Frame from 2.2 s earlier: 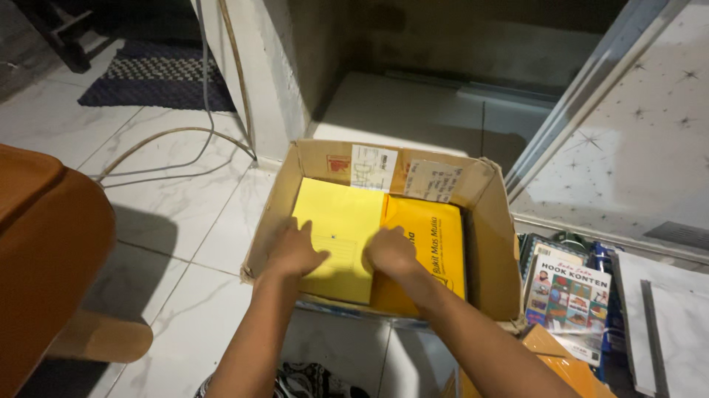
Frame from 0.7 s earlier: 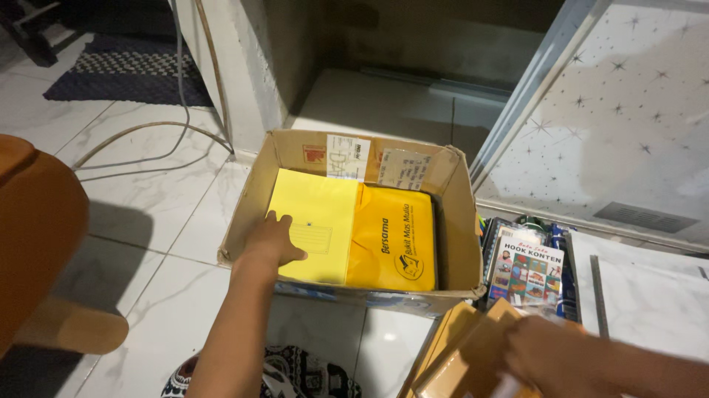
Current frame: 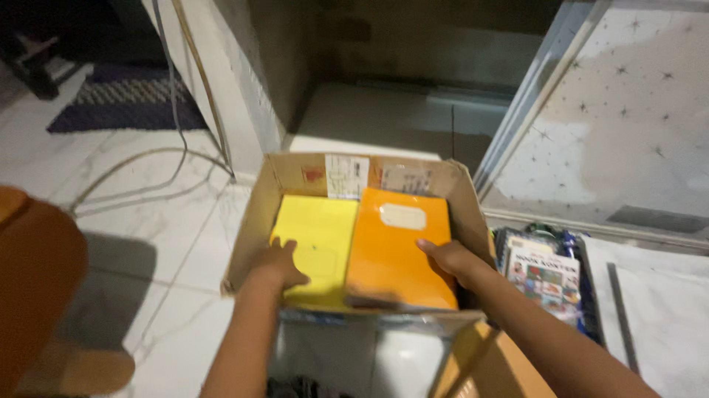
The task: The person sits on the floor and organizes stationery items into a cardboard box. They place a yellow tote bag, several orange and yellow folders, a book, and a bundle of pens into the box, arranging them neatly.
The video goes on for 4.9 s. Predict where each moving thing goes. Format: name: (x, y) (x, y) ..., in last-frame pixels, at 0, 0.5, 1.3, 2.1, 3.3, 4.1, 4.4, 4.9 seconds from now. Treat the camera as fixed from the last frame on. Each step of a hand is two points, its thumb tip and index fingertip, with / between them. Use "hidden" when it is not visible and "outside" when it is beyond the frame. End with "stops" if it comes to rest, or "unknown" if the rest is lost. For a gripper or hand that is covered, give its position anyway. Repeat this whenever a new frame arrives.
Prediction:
thick stack of tan notebooks: hidden (505, 373) outside (332, 222) (314, 250) stops
tan notebook with white label: hidden hidden hidden (458, 379) (479, 396) (399, 252) (407, 254) (409, 255)
left hand: (306, 282)/(291, 239) (308, 285)/(289, 240) (304, 285)/(289, 246) (290, 212)/(272, 191) (332, 273)/(301, 233) stops
right hand: (415, 235)/(425, 253) (413, 270)/(419, 249) outside/(488, 382) (344, 225)/(356, 207) outside/(443, 377) (429, 227)/(440, 205) (435, 244)/(441, 240) outside/(438, 365)

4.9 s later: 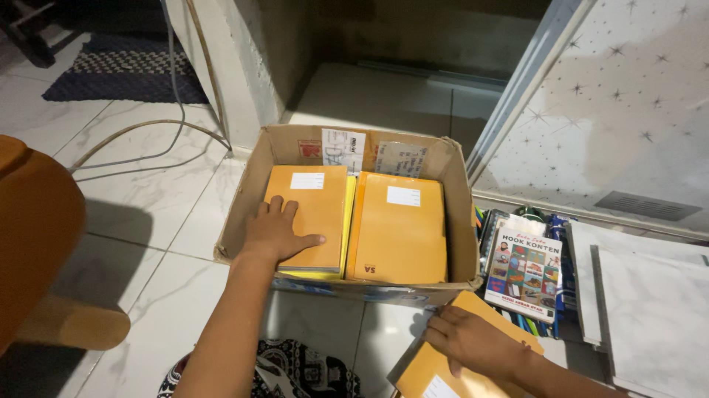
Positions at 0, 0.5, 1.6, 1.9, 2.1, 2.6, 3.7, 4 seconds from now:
tan notebook with white label: (463, 356) (380, 202) (393, 222) hidden hidden hidden hidden hidden
tan notebook with white label: hidden (477, 348) (484, 347) (374, 238) (388, 226) stops
right hand: (447, 364)/(423, 333) (423, 193)/(437, 178) (438, 385)/(424, 364) (424, 225)/(443, 199) (415, 199)/(428, 169) (423, 312)/(413, 285) (471, 380)/(455, 357) (458, 384)/(454, 379)

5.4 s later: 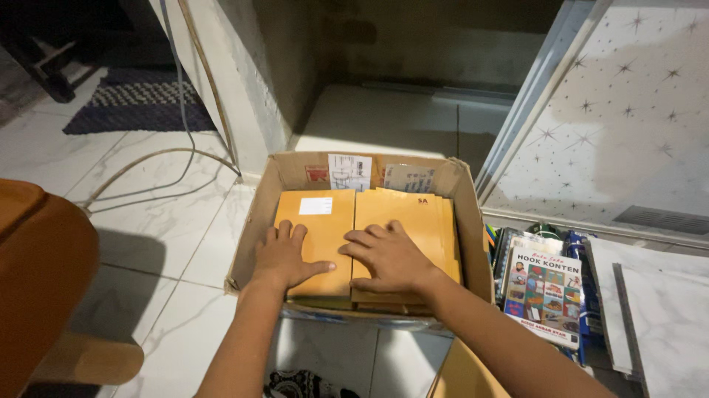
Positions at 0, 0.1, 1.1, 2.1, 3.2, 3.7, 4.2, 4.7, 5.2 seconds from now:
tan notebook with white label: (401, 241) (401, 241) (413, 246) (412, 252) hidden hidden hidden hidden hidden
tan notebook with white label: (465, 376) (465, 376) (465, 376) (508, 370) (409, 250) (411, 251) (411, 251) hidden hidden
tan notebook with white label: hidden hidden hidden hidden (476, 379) (487, 374) (490, 373) (402, 235) (415, 255)
right hand: (354, 285)/(344, 251) (352, 283)/(351, 248) (351, 264)/(355, 241) outside/(465, 395) (369, 294)/(368, 271) outside/(437, 375) outside/(459, 392) (422, 222)/(445, 178) (370, 278)/(365, 250)

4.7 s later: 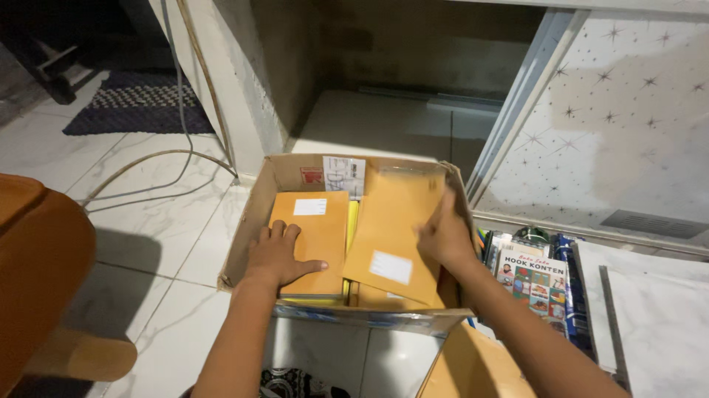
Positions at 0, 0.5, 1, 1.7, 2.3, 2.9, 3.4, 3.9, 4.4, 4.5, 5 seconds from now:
tan notebook with white label: (397, 234) (407, 251) (410, 241) (410, 241) hidden hidden hidden hidden hidden hidden hidden
tan notebook with white label: (474, 367) (474, 367) (481, 371) (375, 312) (407, 249) (408, 249) hidden hidden hidden hidden hidden
tan notebook with white label: hidden hidden hidden (466, 373) (466, 373) (487, 372) (386, 232) (410, 244) (456, 234) stops
Hook Konten book: (532, 291) (532, 291) (532, 291) (532, 291) (532, 291) (532, 291) (532, 291) (532, 291) (541, 295) (532, 290) (555, 194)
left hand: (325, 270)/(295, 231) (327, 273)/(297, 233) (326, 271)/(297, 234) (321, 269)/(296, 230) (327, 270)/(296, 232) (326, 270)/(297, 233) (325, 265)/(299, 230) (326, 271)/(297, 234) (392, 276)/(356, 250) (414, 279)/(368, 256) (411, 252)/(382, 221)
right hand: (416, 224)/(438, 181) (365, 276)/(361, 249) outside/(424, 390) (427, 270)/(428, 258) (352, 270)/(354, 250) (453, 381)/(432, 367) (424, 223)/(429, 212) (406, 259)/(410, 231) (543, 289)/(553, 248) (541, 299)/(552, 250) (577, 207)/(582, 192)

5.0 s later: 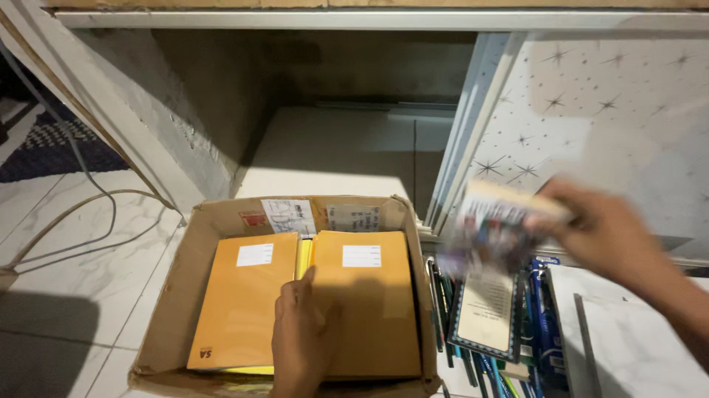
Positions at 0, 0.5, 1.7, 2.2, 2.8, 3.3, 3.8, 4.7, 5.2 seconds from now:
Hook Konten book: (498, 227) (375, 313) hidden hidden hidden hidden hidden hidden hidden
black and yellow Iqra book: (485, 312) (485, 312) (372, 263) stops
green pencil box: (525, 337) (525, 337) (525, 337) (525, 337) (517, 311) hidden hidden outside outside
blue pencil: hidden hidden hidden hidden hidden hidden hidden (515, 324) (524, 305)
left hand: (342, 306)/(311, 271) (387, 362)/(339, 266) (354, 290)/(338, 258) (383, 303)/(349, 263) (378, 301)/(350, 261) outside/(542, 360) outside/(481, 380) outside outside/(455, 391)
right hand: (525, 238)/(530, 219) (458, 278)/(462, 249) (384, 311)/(368, 277) (451, 351)/(469, 312) (503, 313)/(518, 264) (538, 353)/(516, 338) outside (511, 331)/(521, 321) (539, 327)/(515, 311)

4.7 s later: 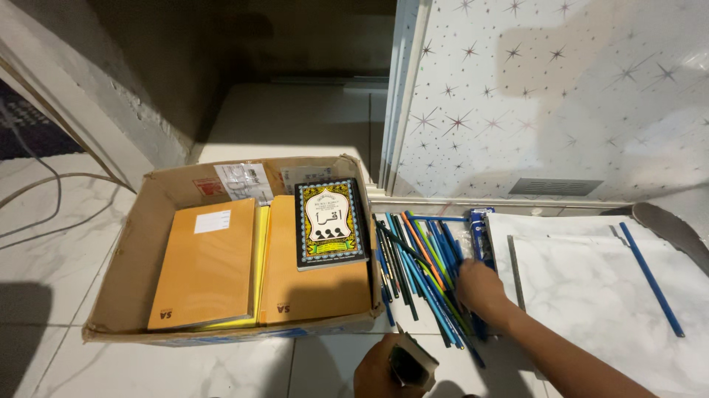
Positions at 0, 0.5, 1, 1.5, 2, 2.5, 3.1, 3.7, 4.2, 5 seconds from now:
green pencil box: (410, 365) (406, 345) (402, 354) (407, 349) (398, 384) (434, 344) (401, 352) (414, 382) (409, 361) (411, 303)
blue pencil: (465, 276) (460, 247) (437, 345) hidden hidden hidden hidden hidden hidden hidden
blue pencil: hidden hidden hidden (453, 284) (448, 296) (467, 318) (425, 269) (451, 277) stops
dark green pencil: hidden hidden hidden hidden hidden hidden hidden (394, 256) (475, 247) (445, 273)
left hand: (429, 375)/(409, 344) (431, 355)/(405, 331) (434, 359)/(410, 335) (435, 356)/(409, 337) (472, 347)/(456, 307) (437, 375)/(413, 322) (412, 379)/(383, 324) (420, 388)/(394, 343) (432, 380)/(408, 346) (436, 317)/(403, 298)
right hand: (462, 283)/(470, 273) (472, 264)/(453, 253) (467, 349)/(446, 339) (456, 328)/(459, 322) (455, 298)/(435, 319) (460, 274)/(463, 285) (448, 271)/(447, 259) (400, 287)/(407, 276) (535, 255)/(526, 254) (516, 241)/(504, 233)

